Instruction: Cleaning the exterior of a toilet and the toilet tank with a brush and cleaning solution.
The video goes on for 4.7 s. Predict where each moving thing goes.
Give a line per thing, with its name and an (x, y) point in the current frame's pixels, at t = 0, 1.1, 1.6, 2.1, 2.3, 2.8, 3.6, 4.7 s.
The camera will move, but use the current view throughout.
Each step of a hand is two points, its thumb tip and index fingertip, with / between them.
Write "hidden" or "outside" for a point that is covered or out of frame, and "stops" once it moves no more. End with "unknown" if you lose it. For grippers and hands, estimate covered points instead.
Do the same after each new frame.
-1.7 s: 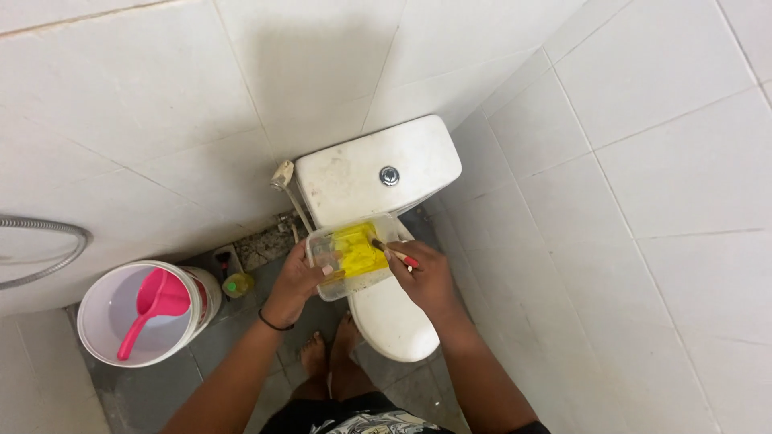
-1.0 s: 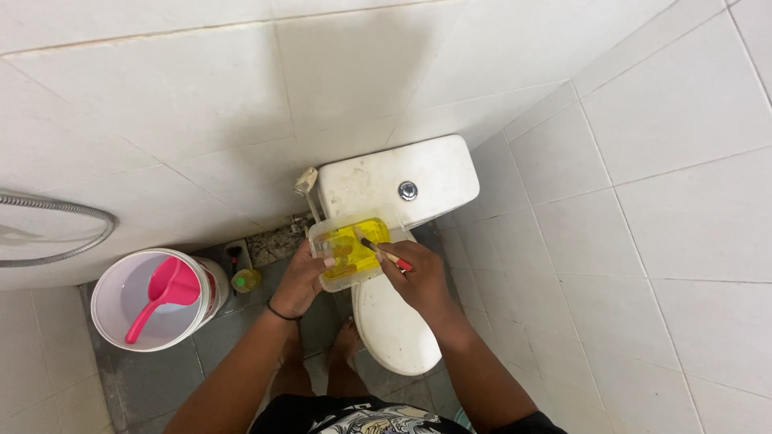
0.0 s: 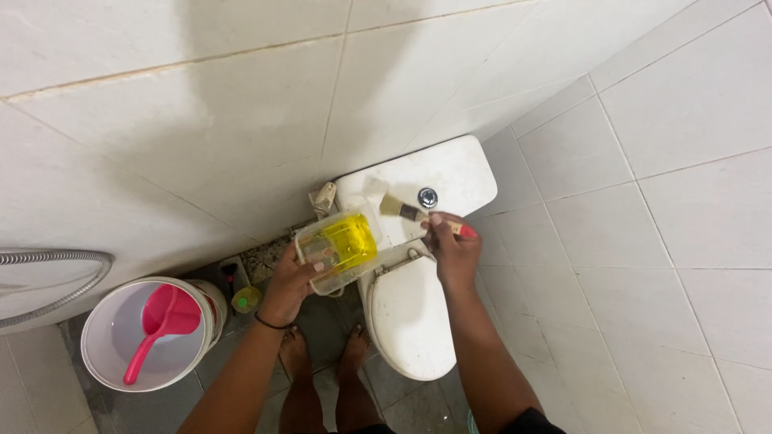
clear plastic container of yellow solution: (339, 251) (323, 281) (329, 285) (334, 298) (337, 299) (330, 298) (329, 295) (314, 279)
paintbrush with red-tipped handle: (423, 217) (433, 198) (395, 204) (419, 181) (401, 194) (432, 204) (396, 236) (393, 262)
left hand: (320, 264)/(316, 238) (296, 298)/(298, 273) (302, 305)/(305, 277) (307, 313)/(310, 286) (310, 314)/(311, 287) (305, 316)/(303, 285) (305, 312)/(301, 282) (288, 302)/(287, 276)
right hand: (434, 218)/(429, 216) (435, 202)/(435, 198) (406, 204)/(405, 200) (422, 177)/(414, 184) (417, 192)/(412, 195) (426, 210)/(421, 210) (409, 222)/(404, 227) (411, 260)/(410, 256)

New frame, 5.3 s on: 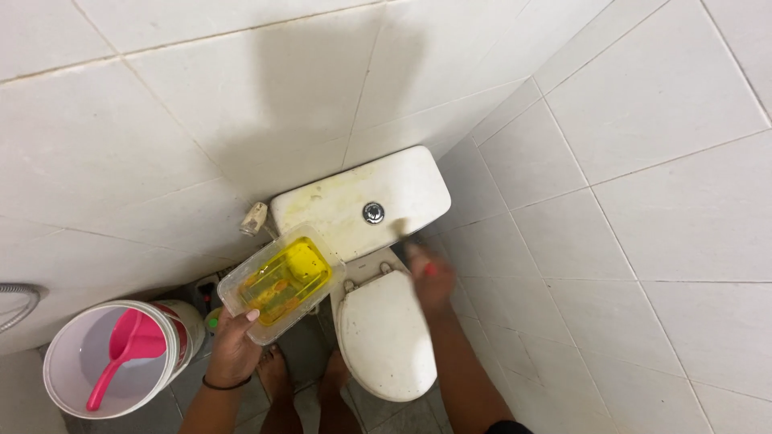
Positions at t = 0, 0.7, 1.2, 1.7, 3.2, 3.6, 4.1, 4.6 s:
clear plastic container of yellow solution: (281, 283) (303, 266) (310, 258) (313, 264) (280, 279) (262, 284) (245, 290) (239, 282)
paintbrush with red-tipped handle: (415, 251) (420, 200) (407, 175) (384, 163) (339, 181) (376, 167) (353, 185) (353, 217)
left hand: (255, 310)/(258, 281) (280, 292)/(277, 260) (289, 283)/(284, 253) (293, 290)/(289, 260) (253, 306)/(254, 278) (231, 311)/(236, 284) (209, 315)/(213, 284) (210, 307)/(210, 277)
right hand: (411, 257)/(408, 259) (421, 204)/(415, 204) (404, 177)/(400, 178) (386, 163)/(382, 164) (342, 184)/(341, 182) (377, 167)/(373, 170) (359, 186)/(354, 188) (357, 218)/(355, 218)

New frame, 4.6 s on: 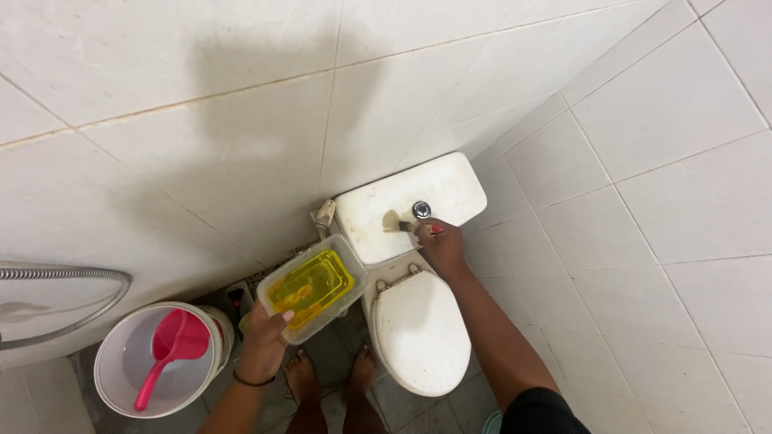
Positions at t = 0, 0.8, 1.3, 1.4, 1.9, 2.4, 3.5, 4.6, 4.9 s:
clear plastic container of yellow solution: (312, 288) (340, 264) (318, 291) (312, 292) (308, 294) (311, 294) (315, 300) (320, 300) (327, 298)
paintbrush with red-tipped handle: (413, 227) (406, 236) (432, 237) (436, 237) (439, 235) (430, 229) (386, 244) (423, 266) (412, 255)
left hand: (290, 311)/(285, 284) (327, 281)/(318, 255) (294, 311)/(292, 284) (288, 315)/(285, 286) (284, 318)/(280, 290) (287, 318)/(285, 292) (290, 322)/(291, 294) (295, 322)/(296, 296) (304, 322)/(302, 295)
right hand: (416, 228)/(413, 228) (412, 233)/(408, 235) (433, 238)/(433, 235) (438, 239)/(440, 235) (441, 242)/(435, 240) (432, 233)/(426, 232) (384, 246)/(386, 241) (425, 264)/(427, 261) (417, 259)/(415, 256)

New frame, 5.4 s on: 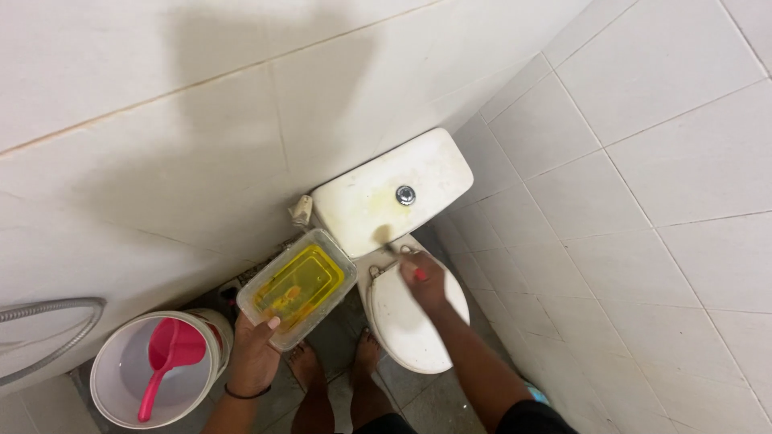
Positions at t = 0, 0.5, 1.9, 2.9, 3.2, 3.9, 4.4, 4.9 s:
clear plastic container of yellow solution: (297, 289) (320, 280) (333, 279) (332, 285) (333, 286) (336, 292) (334, 297) (340, 301)
paintbrush with red-tipped handle: (399, 253) (420, 253) (417, 240) (408, 202) (456, 163) (415, 184) (430, 174) (420, 160)
left hand: (276, 318)/(271, 288) (303, 313)/(298, 281) (321, 310)/(313, 280) (321, 315)/(309, 287) (321, 316)/(309, 288) (322, 320)/(311, 295) (320, 324)/(310, 299) (326, 326)/(315, 302)
right hand: (400, 263)/(399, 258) (420, 263)/(423, 257) (429, 240)/(426, 241) (420, 200)/(418, 198) (455, 162)/(452, 168) (427, 175)/(422, 178) (438, 172)/(433, 174) (420, 161)/(415, 162)

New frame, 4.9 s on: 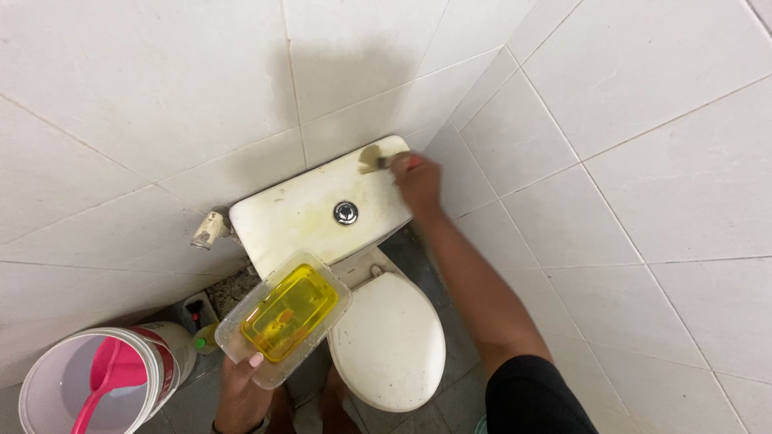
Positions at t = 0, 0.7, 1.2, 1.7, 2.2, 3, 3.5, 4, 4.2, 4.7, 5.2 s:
clear plastic container of yellow solution: (283, 318) (288, 325) (282, 327) (288, 328) (291, 332) (288, 331) (286, 332) (287, 331) (287, 333) (284, 330) (277, 331)
paintbrush with red-tipped handle: (388, 162) (324, 182) (427, 148) (422, 150) (429, 172) (380, 191) (384, 202) (367, 209) (363, 192) (354, 196) (394, 243)
left hand: (258, 348)/(258, 317) (263, 358)/(257, 329) (261, 359)/(253, 331) (264, 361)/(261, 333) (268, 365)/(264, 330) (265, 364)/(263, 331) (261, 365)/(262, 331) (262, 365)/(260, 331) (262, 367)/(260, 334) (260, 365)/(255, 333) (254, 368)/(248, 333)
right hand: (387, 163)/(384, 164) (329, 191)/(328, 186) (429, 150)/(430, 148) (428, 149)/(426, 150) (432, 175)/(426, 175) (397, 190)/(392, 189) (382, 209)/(380, 205) (366, 204)/(368, 204) (363, 190)/(363, 194) (362, 193)/(361, 196) (404, 246)/(405, 242)

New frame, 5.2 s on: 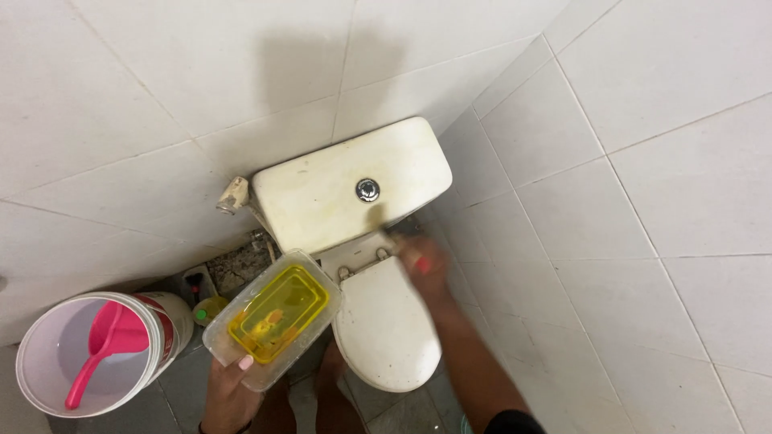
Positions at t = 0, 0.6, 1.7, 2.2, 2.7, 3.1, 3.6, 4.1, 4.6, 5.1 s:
clear plastic container of yellow solution: (273, 318) (290, 304) (306, 324) (267, 349) (201, 371) (171, 401) (174, 416) (165, 415) (182, 415) (196, 390)
paintbrush with red-tipped handle: (396, 240) (448, 235) (392, 183) (304, 195) (313, 197) (283, 175) (238, 192) (261, 209) (309, 226) (291, 321)
left hand: (248, 353)/(242, 319) (266, 344)/(259, 299) (285, 356)/(282, 318) (237, 389)/(239, 345) (161, 421)/(167, 372) outside/(137, 404) outside/(144, 421) outside/(135, 423) outside/(150, 424) outside/(168, 383)
right hand: (406, 243)/(407, 239) (450, 235)/(444, 235) (393, 189)/(393, 182) (312, 194)/(313, 190) (320, 203)/(320, 200) (294, 172)/(295, 171) (237, 194)/(240, 189) (263, 205)/(264, 205) (314, 218)/(316, 222) (295, 317)/(295, 317)

